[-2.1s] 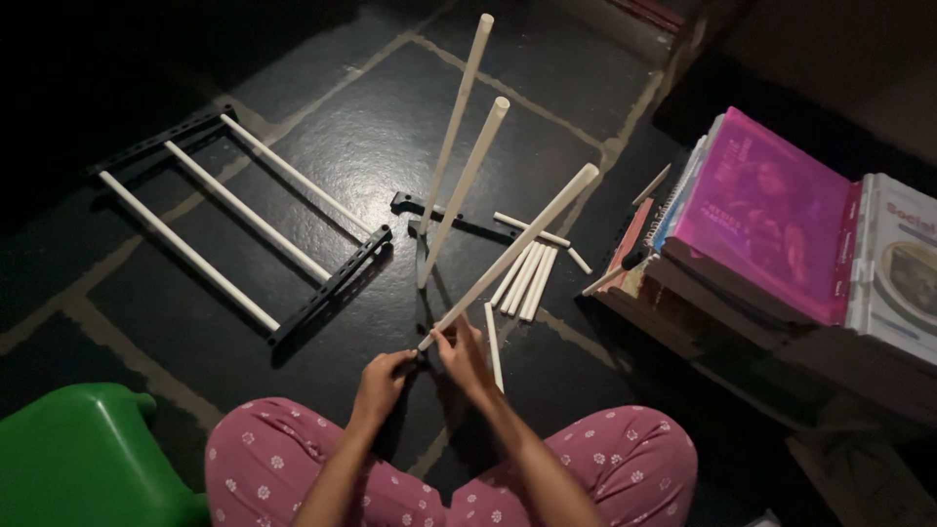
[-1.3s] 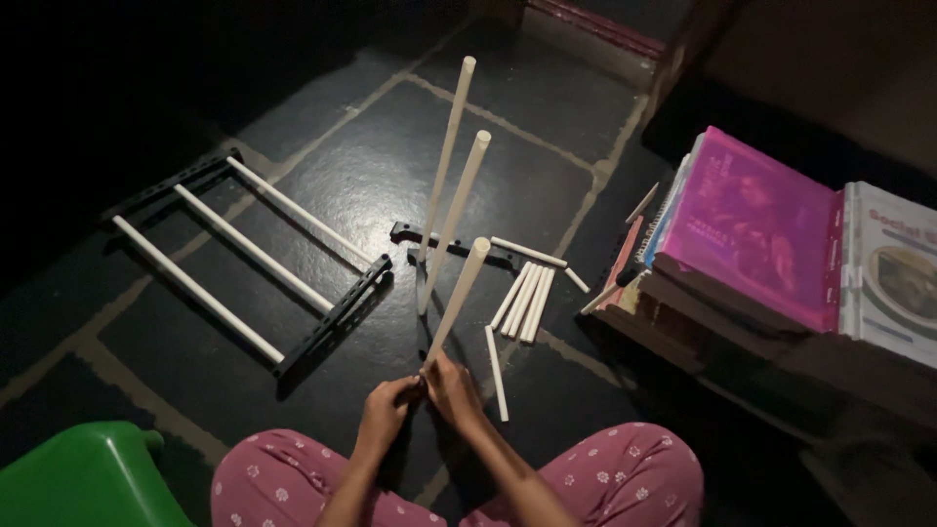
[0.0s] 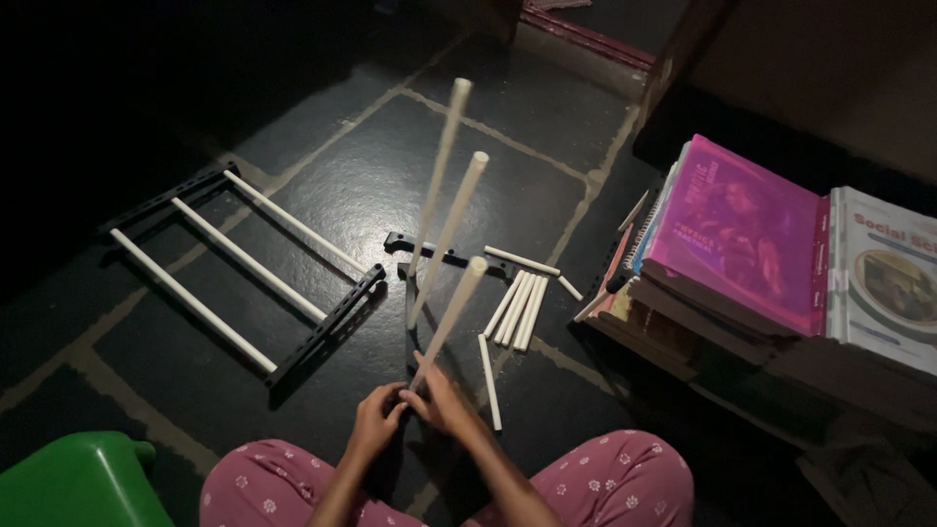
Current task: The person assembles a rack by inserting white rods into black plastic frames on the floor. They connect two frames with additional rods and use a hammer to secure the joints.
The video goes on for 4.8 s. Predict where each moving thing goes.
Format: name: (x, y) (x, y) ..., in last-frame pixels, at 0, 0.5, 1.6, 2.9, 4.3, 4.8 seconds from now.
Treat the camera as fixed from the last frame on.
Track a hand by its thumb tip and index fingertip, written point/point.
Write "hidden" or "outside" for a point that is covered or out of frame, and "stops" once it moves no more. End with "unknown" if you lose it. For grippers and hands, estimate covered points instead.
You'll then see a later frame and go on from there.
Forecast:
long white rod: (448, 322) (451, 321) (384, 358) (280, 293) (394, 348) (271, 238)
black side frame with white rods attached: (436, 261) (440, 263) (395, 268) (314, 221) (441, 270) (352, 209)
black plastic side bar: (448, 258) (448, 258) (443, 260) (526, 320) (561, 255) (543, 253)
left hand: (403, 403)/(400, 383) (411, 413)/(397, 377) (397, 399)/(389, 396) (378, 399)/(367, 395) (372, 401)/(366, 380) (336, 400)/(333, 384)
right hand: (404, 393)/(419, 350) (403, 384)/(408, 362) (482, 291)/(492, 260) (509, 360)/(531, 358) (568, 276)/(573, 277) (550, 287)/(565, 286)

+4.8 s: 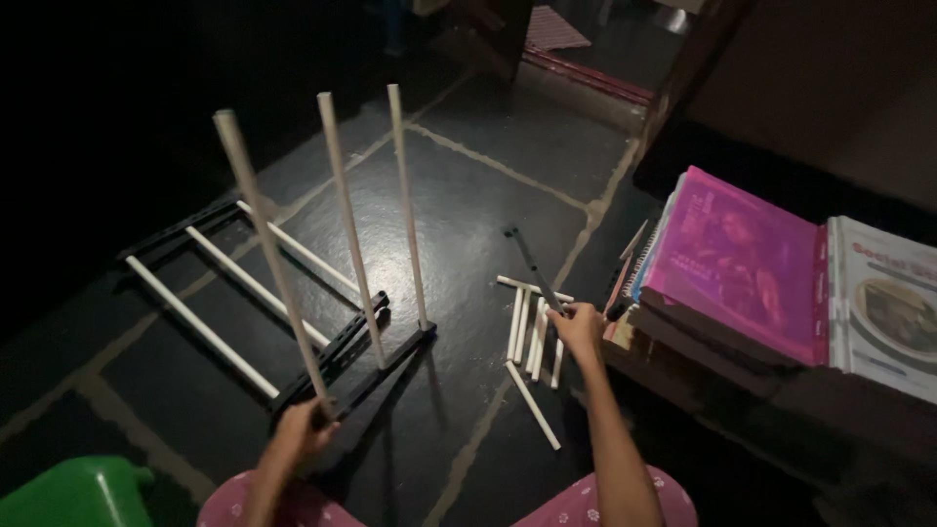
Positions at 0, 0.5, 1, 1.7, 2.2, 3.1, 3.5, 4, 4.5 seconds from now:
long white rod: (275, 266) (308, 218) (305, 246) (237, 278) (239, 299) (188, 334) (221, 349) (319, 280) (360, 301)
black side frame with white rods attached: (353, 237) (384, 242) (355, 288) (276, 329) (276, 353) (220, 373) (250, 370) (323, 348) (367, 362)
black plastic side bar: (539, 278) (540, 281) (513, 299) (404, 360) (375, 385) (308, 416) (390, 344) (497, 299) (492, 309)
assembled three-rod rack shelf: (258, 287) (258, 287) (258, 287) (258, 287) (258, 287) (258, 287) (290, 224) (303, 199) (303, 199)
left hand: (335, 426)/(333, 410) (246, 393)/(259, 377) (190, 385)/(206, 364) (71, 409)/(93, 373) (56, 424)/(76, 385) outside (7, 426)/(33, 395) (170, 304)/(175, 264) (253, 316)/(253, 288)
right hand: (548, 311)/(564, 310) (549, 315)/(561, 317) (535, 333)/(544, 325) (448, 372)/(451, 352) (426, 393)/(426, 371) (362, 433)/(360, 414) (410, 377)/(420, 367) (508, 341)/(516, 336) (506, 346)/(511, 345)

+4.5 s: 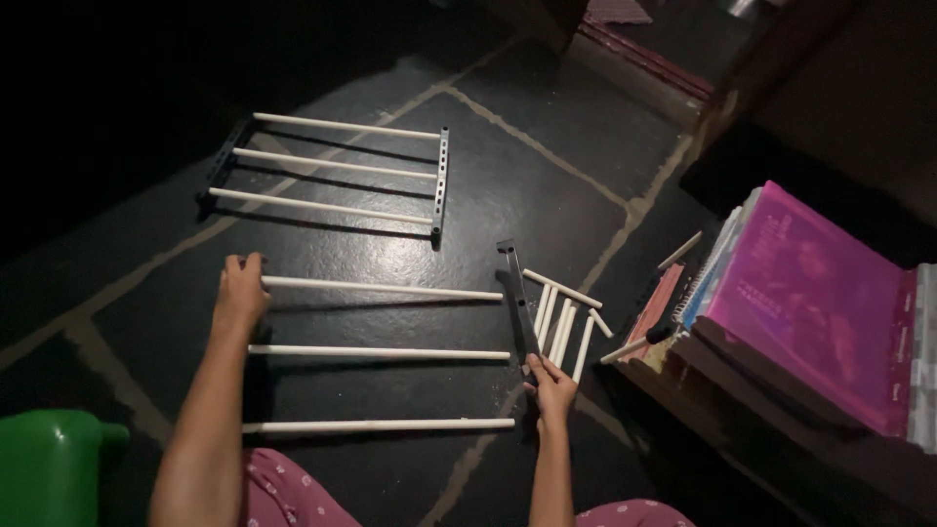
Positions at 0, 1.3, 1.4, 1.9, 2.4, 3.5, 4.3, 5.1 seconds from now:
long white rod: (381, 290) (341, 288) (341, 288) (341, 288) (341, 288) (341, 288) (341, 288) (330, 283)
black side frame with white rods attached: (378, 353) (347, 340) (344, 337) (334, 335) (334, 336) (331, 336) stops
black plastic side bar: (521, 315) (505, 338) (504, 337) (503, 332) (501, 330) (476, 323) (481, 327) (472, 329)
left hand: (262, 289)/(264, 258) (397, 410)/(405, 393) (389, 410)/(403, 388) (391, 403)/(394, 388) (389, 403)/(392, 387) (389, 402)/(392, 386) (384, 408)/(396, 387) (383, 408)/(394, 391)
right hand: (533, 359)/(537, 358) (502, 391)/(505, 382) (497, 392)/(504, 380) (471, 390)/(492, 384) (466, 388)/(490, 387) (474, 390)/(488, 392) (473, 395)/(487, 377) (470, 397)/(486, 382)

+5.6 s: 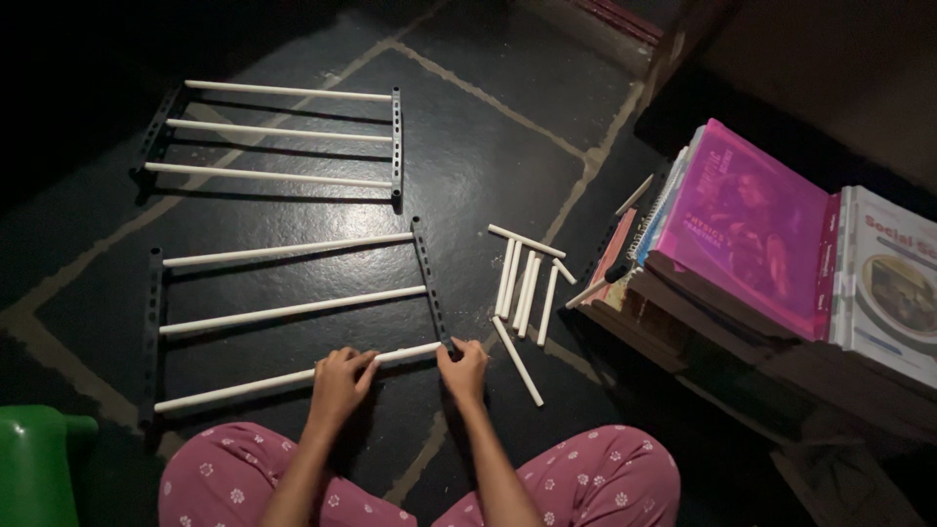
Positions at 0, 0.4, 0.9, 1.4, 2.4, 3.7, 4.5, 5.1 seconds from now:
long white rod: (288, 250) (293, 252) (295, 254) (296, 253) (313, 274) (336, 245) stops
black side frame with white rods attached: (293, 310) (297, 312) (298, 316) (297, 314) (314, 340) (331, 306) stops
black plastic side bar: (430, 290) (433, 285) (434, 293) (437, 291) (453, 312) (470, 311) stops
left hand: (374, 365)/(375, 355) (351, 331)/(347, 307) (360, 307)/(361, 299) (357, 308)/(360, 300) (406, 331)/(398, 321) (433, 309)/(440, 294) stops
right hand: (440, 345)/(455, 336) (438, 332)/(450, 323) (435, 332)/(452, 331) (436, 333)/(450, 327) (447, 310)/(458, 297) (462, 308)/(470, 301) stops

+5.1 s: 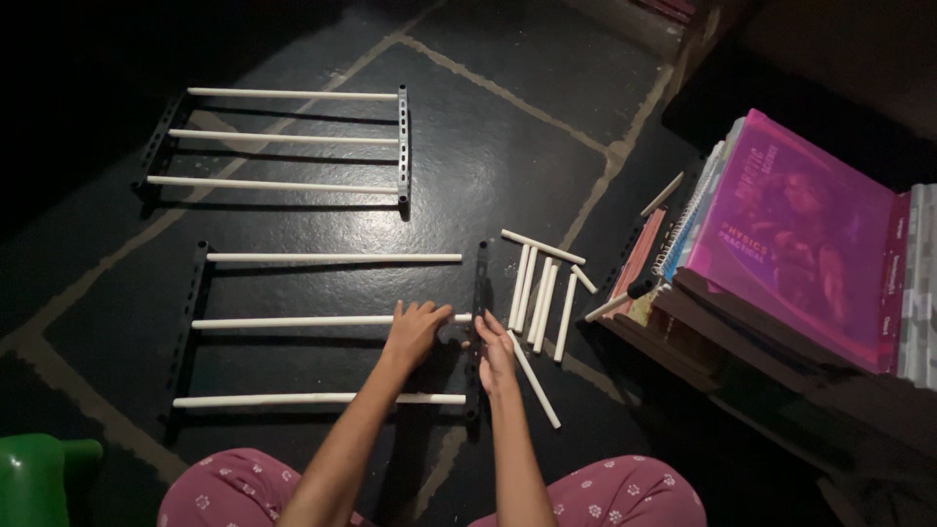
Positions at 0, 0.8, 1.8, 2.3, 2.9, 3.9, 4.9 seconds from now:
long white rod: (334, 258) (335, 266) (340, 284) (347, 286) (355, 283) (350, 294) (352, 251)
black side frame with white rods attached: (331, 321) (329, 329) (326, 352) (330, 359) (334, 352) (331, 357) (318, 329)
black plastic side bar: (480, 325) (474, 331) (475, 361) (479, 372) stops
left hand: (441, 320)/(447, 312) (436, 342)/(453, 318) (439, 305)/(451, 283) (445, 301)/(452, 287) (458, 300)/(457, 297) (451, 312)/(455, 308) (470, 290)/(472, 290)
right hand: (478, 320)/(476, 308) (478, 318)/(477, 306) (465, 317)/(469, 320) (479, 313)/(491, 302) (487, 313)/(495, 298) (484, 314)/(489, 298) (498, 314)/(497, 301)

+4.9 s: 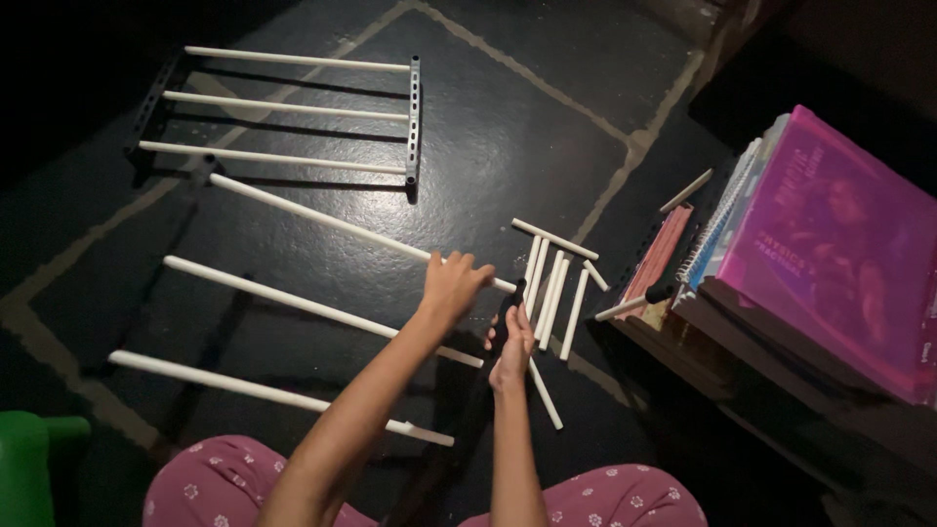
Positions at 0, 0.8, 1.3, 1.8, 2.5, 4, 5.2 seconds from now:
long white rod: (362, 233) (358, 247) (355, 253) (351, 264) (340, 258) (337, 354) (398, 338)
black side frame with white rods attached: (324, 312) (327, 324) (328, 330) (333, 341) (331, 339) (419, 287) (477, 309)
black plastic side bar: (489, 365) (492, 364) (492, 361) (491, 360) (493, 350) (437, 397) (445, 407)
left hand: (483, 280)/(485, 280) (475, 283)/(483, 275) (472, 279)/(476, 278) (459, 279)/(469, 277) (475, 269)/(474, 262) (297, 239)/(327, 212) (421, 328)/(431, 342)
right hand: (511, 307)/(510, 293) (510, 305)/(508, 293) (504, 301)/(496, 298) (497, 300)/(504, 278) (522, 296)/(522, 275) (515, 336)/(513, 314) (72, 335)/(103, 224)

